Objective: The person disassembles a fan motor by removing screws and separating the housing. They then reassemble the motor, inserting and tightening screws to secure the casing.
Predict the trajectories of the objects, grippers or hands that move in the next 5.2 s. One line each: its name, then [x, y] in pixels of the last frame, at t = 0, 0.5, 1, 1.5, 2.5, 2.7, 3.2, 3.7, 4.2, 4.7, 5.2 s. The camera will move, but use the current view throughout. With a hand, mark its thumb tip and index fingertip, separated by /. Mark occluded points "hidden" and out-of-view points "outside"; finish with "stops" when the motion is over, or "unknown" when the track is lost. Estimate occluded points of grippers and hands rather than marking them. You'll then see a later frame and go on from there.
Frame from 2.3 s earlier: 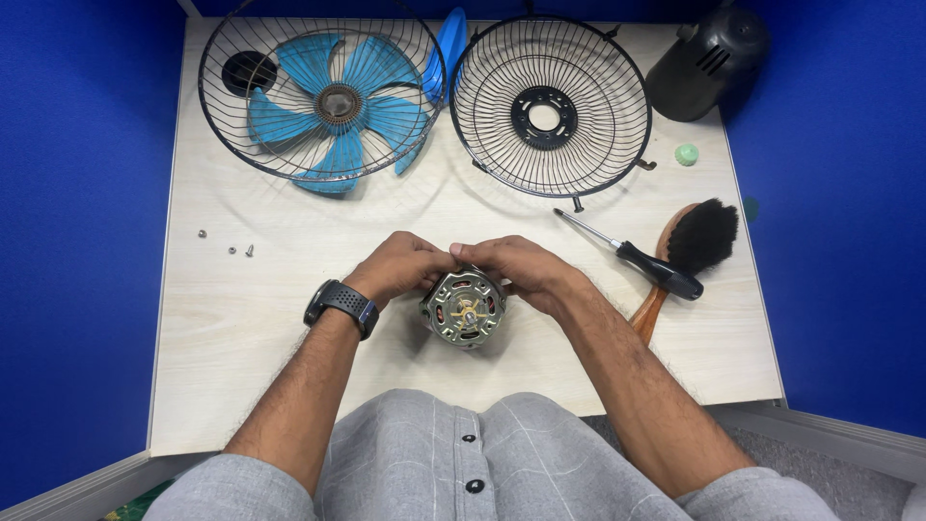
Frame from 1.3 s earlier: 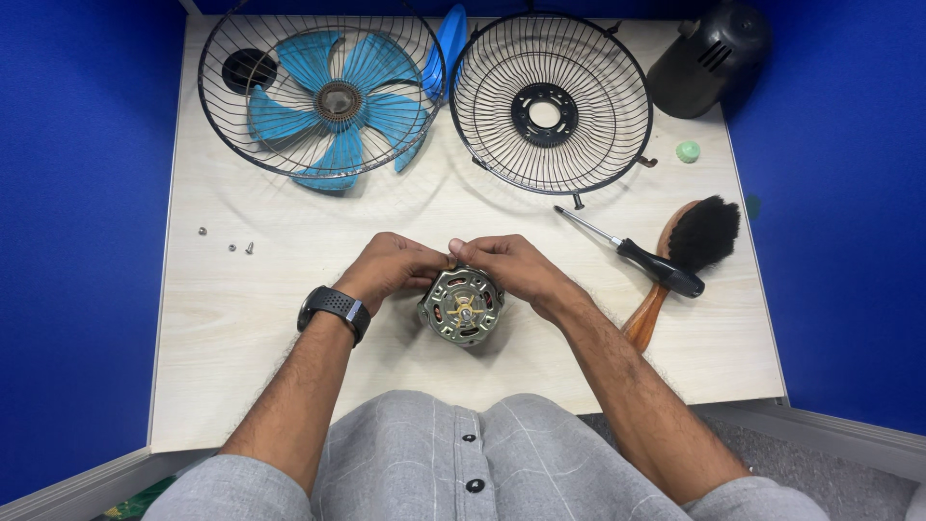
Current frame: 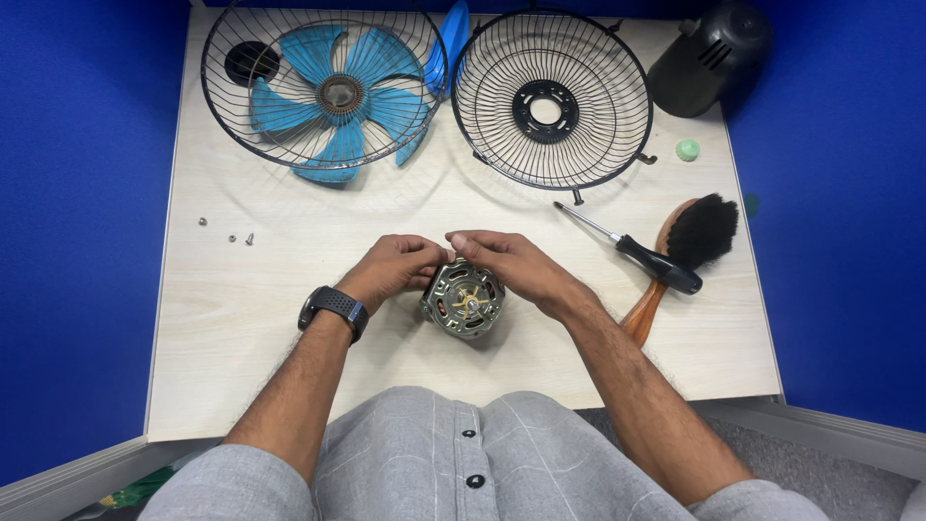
metal fan motor: [464, 300] [462, 296] [464, 293] [461, 289] [470, 271] [472, 272] [470, 271] [474, 273] stops
right hand: [461, 243]/[456, 246] [457, 293]/[478, 261] [449, 301]/[486, 259] [437, 336]/[483, 253] [480, 317]/[475, 236] [479, 315]/[472, 233] [477, 316]/[471, 234] [479, 319]/[474, 235] [483, 321]/[472, 238] stops

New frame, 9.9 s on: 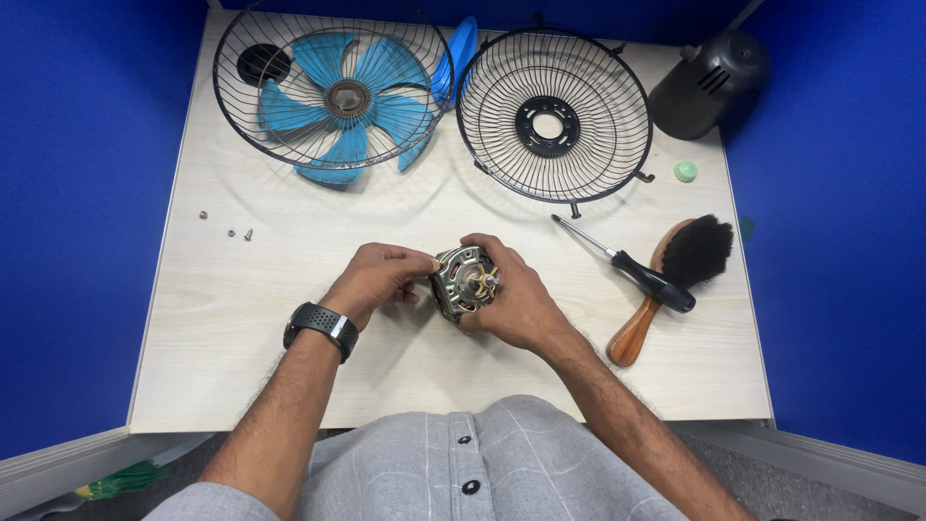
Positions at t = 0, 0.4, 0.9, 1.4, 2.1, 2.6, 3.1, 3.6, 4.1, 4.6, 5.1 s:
small metal nut: hidden hidden hidden hidden hidden [386, 216] [386, 216] [386, 216] [386, 226] [386, 237] [386, 247]
left hand: [431, 264]/[434, 269] [432, 265]/[437, 266] [434, 266]/[430, 275] [433, 264]/[432, 273] [433, 267]/[434, 271] [435, 266]/[432, 267] [434, 260]/[434, 262] [380, 232]/[369, 207] [388, 224]/[385, 222] [382, 233]/[380, 229] [379, 246]/[390, 243]
right hand: [467, 331]/[468, 244] [468, 331]/[468, 246] [468, 332]/[468, 246] [469, 330]/[469, 244] [469, 331]/[471, 245] [469, 330]/[470, 245] [458, 332]/[473, 243] [455, 332]/[477, 243] [430, 323]/[482, 243] [462, 339]/[458, 242] [457, 345]/[443, 264]

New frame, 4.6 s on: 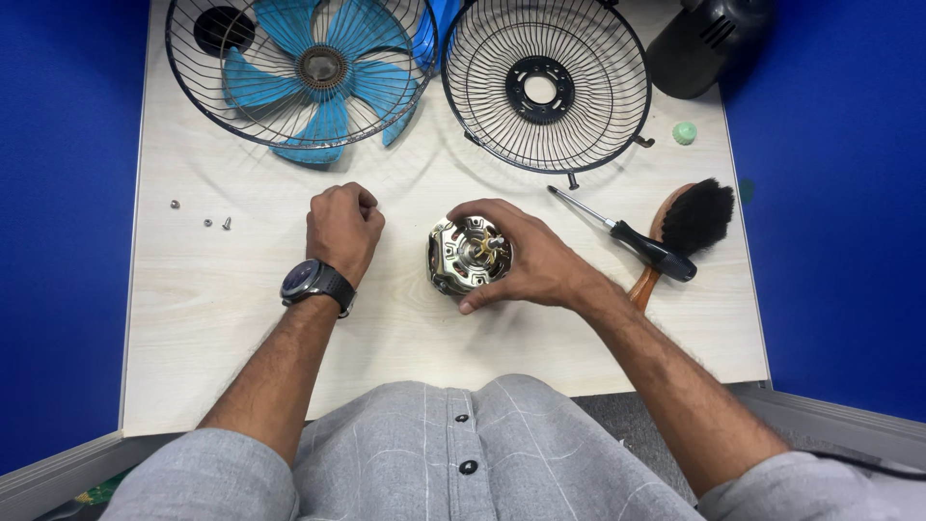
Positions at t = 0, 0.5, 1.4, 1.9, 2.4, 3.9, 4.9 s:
metal fan motor: [469, 256] [453, 266] [448, 264] [452, 259] [450, 256] [531, 160] [504, 181]
left hand: [374, 214]/[371, 209] [371, 227]/[383, 224] [377, 235]/[388, 231] [378, 233]/[388, 231] [375, 238]/[385, 234] [451, 136]/[453, 117] [440, 159]/[445, 147]
right hand: [462, 318]/[452, 220] [457, 324]/[438, 242] [440, 310]/[435, 231] [443, 312]/[456, 218] [443, 298]/[456, 220] [617, 143]/[489, 142] [577, 159]/[473, 153]

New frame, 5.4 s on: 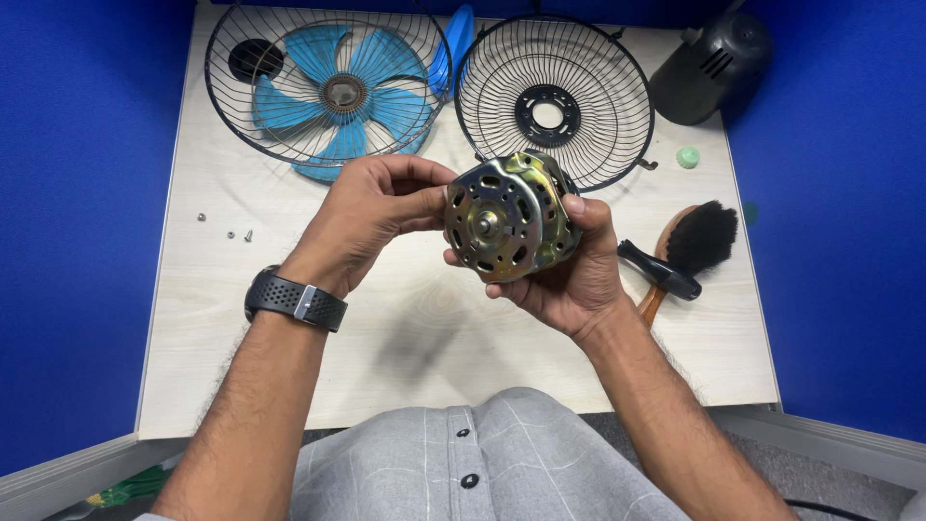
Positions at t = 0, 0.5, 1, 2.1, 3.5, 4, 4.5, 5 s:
metal fan motor: [508, 216] [505, 235] [511, 231] [512, 242] [502, 243] stops
left hand: [448, 196]/[454, 184] [441, 220]/[458, 212] [453, 219]/[458, 207] [448, 231]/[463, 228] [450, 233]/[467, 226] [451, 237]/[462, 224] [450, 230]/[473, 235] [453, 240]/[472, 220]
right hand: [571, 194]/[479, 193] [569, 207]/[481, 211] [573, 204]/[487, 209] [572, 210]/[487, 217] [551, 217]/[478, 229] [550, 216]/[479, 232] [555, 210]/[483, 227] [550, 209]/[485, 222]

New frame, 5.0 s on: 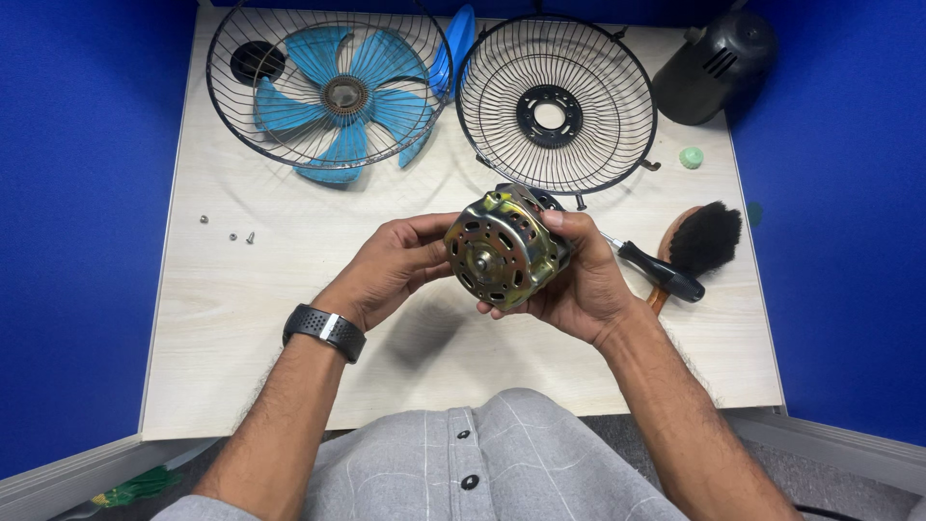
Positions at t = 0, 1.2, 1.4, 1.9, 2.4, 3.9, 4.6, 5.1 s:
metal fan motor: [503, 245] [486, 254] [486, 256] [477, 263] [477, 267] [472, 278] [498, 251] [544, 224]
left hand: [455, 243]/[474, 223] [439, 226]/[449, 225] [444, 225]/[450, 221] [443, 216]/[448, 220] [448, 218]/[449, 218] [446, 225]/[448, 223] [443, 218]/[449, 219] [455, 202]/[461, 202]
right hand: [552, 212]/[487, 225] [508, 240]/[478, 257] [504, 244]/[479, 255] [474, 289]/[493, 221] [472, 292]/[489, 229] [478, 293]/[490, 232] [526, 236]/[489, 248] [609, 196]/[506, 205]

